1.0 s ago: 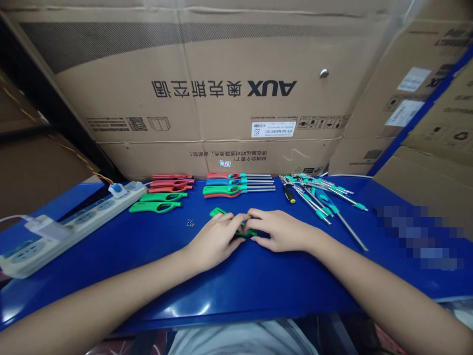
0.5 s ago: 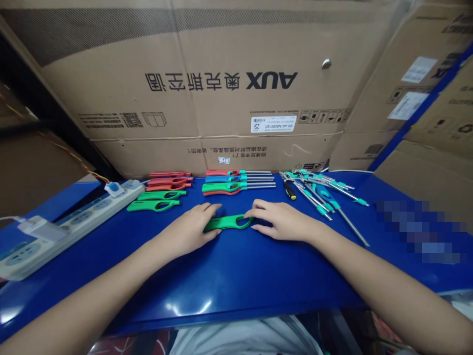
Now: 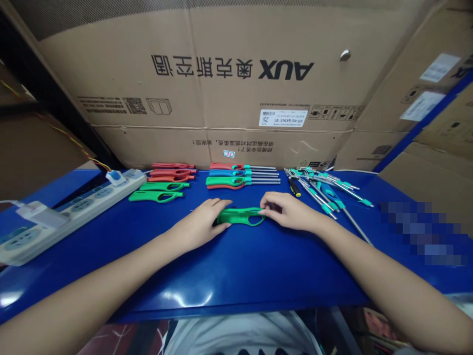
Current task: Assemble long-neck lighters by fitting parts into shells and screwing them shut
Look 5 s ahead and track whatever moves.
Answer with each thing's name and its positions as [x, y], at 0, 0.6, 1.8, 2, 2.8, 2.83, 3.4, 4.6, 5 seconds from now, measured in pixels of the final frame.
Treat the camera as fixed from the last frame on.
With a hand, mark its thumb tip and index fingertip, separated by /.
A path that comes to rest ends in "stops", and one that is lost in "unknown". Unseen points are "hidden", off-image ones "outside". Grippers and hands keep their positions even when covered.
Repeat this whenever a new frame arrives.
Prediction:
green lighter shell half (base): [241, 220] [258, 234] [248, 226] stops
metal lighter neck tube with wires and teal tip: hidden hidden [322, 162] [297, 177] [277, 222] [278, 222] [278, 224] stops
left hand: [228, 224]/[233, 205] [236, 218]/[235, 206] [232, 232]/[233, 224] [229, 233]/[228, 224] [239, 222]/[241, 217] [239, 222]/[241, 218] [237, 228]/[244, 224] [241, 227]/[244, 227] [241, 223]/[242, 224]
right hand: [261, 213]/[264, 213] [278, 205]/[294, 211] [317, 163]/[313, 163] [295, 177]/[289, 177] [271, 226]/[272, 226] [272, 227]/[272, 228] [273, 227]/[278, 226] [276, 229]/[281, 228] [274, 230]/[281, 228]

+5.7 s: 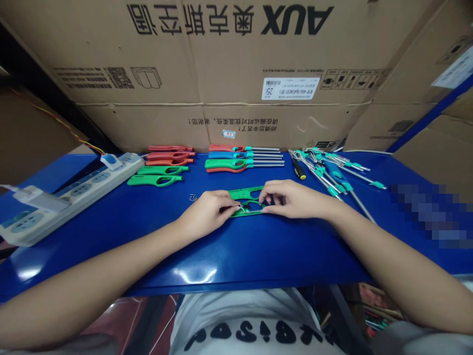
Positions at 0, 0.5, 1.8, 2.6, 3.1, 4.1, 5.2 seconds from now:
metal lighter neck tube with wires and teal tip: [273, 207] hidden [296, 202] [301, 205] [301, 205] hidden hidden
left hand: [239, 208]/[243, 210] [239, 208]/[238, 214] [241, 219]/[245, 206] stops
right hand: [263, 211]/[261, 205] [254, 214]/[256, 212] [261, 206]/[254, 207] [264, 207]/[256, 208] [255, 208]/[257, 209] [258, 211]/[259, 211] [259, 212]/[257, 212]

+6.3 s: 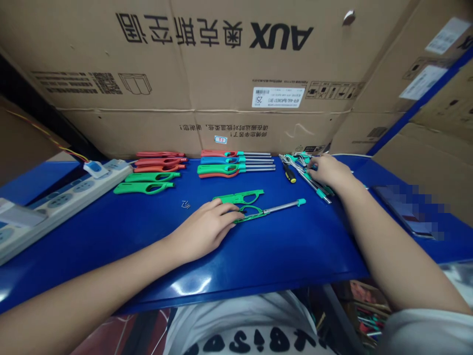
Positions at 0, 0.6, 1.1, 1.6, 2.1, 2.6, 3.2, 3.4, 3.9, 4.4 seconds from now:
small teal plastic trigger: hidden [282, 174] [275, 198] [267, 200] [269, 200] [273, 197] [271, 192] [266, 192] [249, 208] [250, 205]
right hand: [309, 170]/[307, 169] [280, 178]/[286, 178] [278, 194]/[274, 194] [275, 201]/[268, 199] [273, 195]/[277, 200] [273, 198]/[274, 200] [275, 196]/[280, 194] [271, 196]/[274, 197] [258, 210]/[259, 213] [261, 205]/[261, 208]

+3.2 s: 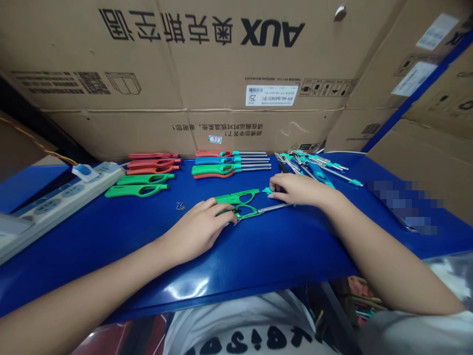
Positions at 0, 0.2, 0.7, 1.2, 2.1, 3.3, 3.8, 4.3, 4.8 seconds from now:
small teal plastic trigger: [267, 191] [262, 192] [244, 209] [245, 205] [245, 211] [238, 214] stops
left hand: [227, 222]/[235, 223] [228, 222]/[236, 223] [228, 222]/[237, 220] [229, 223]/[237, 215] [229, 222]/[239, 222] [225, 224]/[235, 215] [225, 224]/[234, 214] [227, 223]/[238, 215] [228, 223]/[232, 217]
right hand: [271, 195]/[276, 193] [267, 196]/[270, 197] [254, 210]/[255, 213] [257, 205]/[257, 208] [256, 209]/[258, 215] [249, 216]/[253, 222] [252, 216]/[252, 220] stops

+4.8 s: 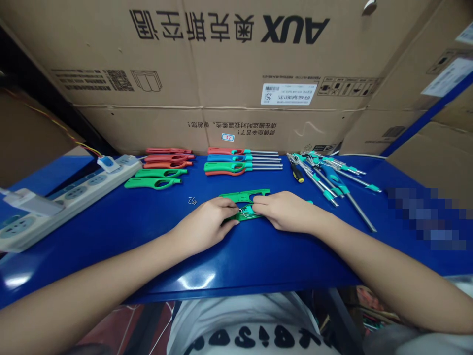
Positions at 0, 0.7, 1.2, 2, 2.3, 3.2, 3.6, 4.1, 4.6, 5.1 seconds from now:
left hand: [238, 220]/[242, 215] [237, 221]/[242, 218] [237, 221]/[242, 219] [240, 227]/[252, 208] [241, 228]/[256, 213] [240, 224]/[249, 205] [239, 224]/[247, 210] [239, 224]/[248, 210] [238, 216]/[243, 211] [243, 218]/[239, 218]
right hand: [264, 213]/[260, 216] [262, 214]/[261, 219] [266, 214]/[261, 216] [253, 220]/[251, 220] [255, 213]/[257, 212] [259, 213]/[262, 219] [257, 215]/[262, 219] [255, 217]/[258, 217] [253, 219]/[254, 210] [252, 223]/[252, 216]

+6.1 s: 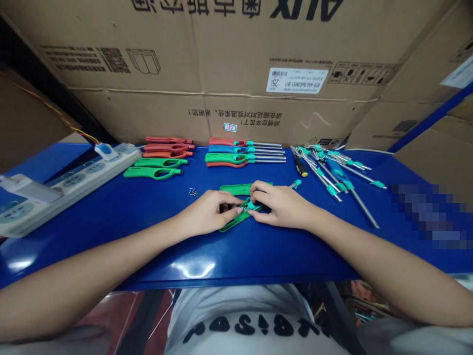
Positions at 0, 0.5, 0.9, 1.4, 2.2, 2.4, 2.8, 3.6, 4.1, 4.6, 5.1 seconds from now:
green lighter shell half (cover): [240, 188] [240, 188] [249, 186] stops
green lighter shell half (base): [241, 217] [243, 210] [246, 208] [247, 204] [249, 204] [248, 204] [245, 203] [242, 204] [245, 204] [249, 202] [250, 203]
metal lighter neck tube with wires and teal tip: [290, 187] [295, 189] [293, 190] [290, 193] [297, 205] [296, 206] [308, 204] [309, 204] [308, 202] [307, 197] [306, 197]
small white and metal igniter part: hidden hidden hidden hidden hidden [310, 152] [251, 192] [239, 185] [237, 192] [243, 195] [244, 196]
left hand: [243, 209]/[248, 209] [245, 219]/[251, 207] [243, 218]/[246, 206] [238, 213]/[244, 203] [237, 210]/[246, 202] [241, 208]/[248, 188] [242, 206]/[252, 183] [242, 192]/[245, 193] [242, 197]/[237, 193] [246, 199]/[242, 202] [246, 200]/[243, 202]
right hand: [251, 213]/[255, 207] [253, 209]/[257, 204] [263, 185]/[264, 187] [317, 157]/[316, 157] [318, 159]/[319, 160] [305, 156]/[308, 157] [257, 196]/[258, 195] [248, 211]/[249, 201] [251, 208]/[248, 199] [253, 195]/[259, 193] [254, 196]/[254, 197]

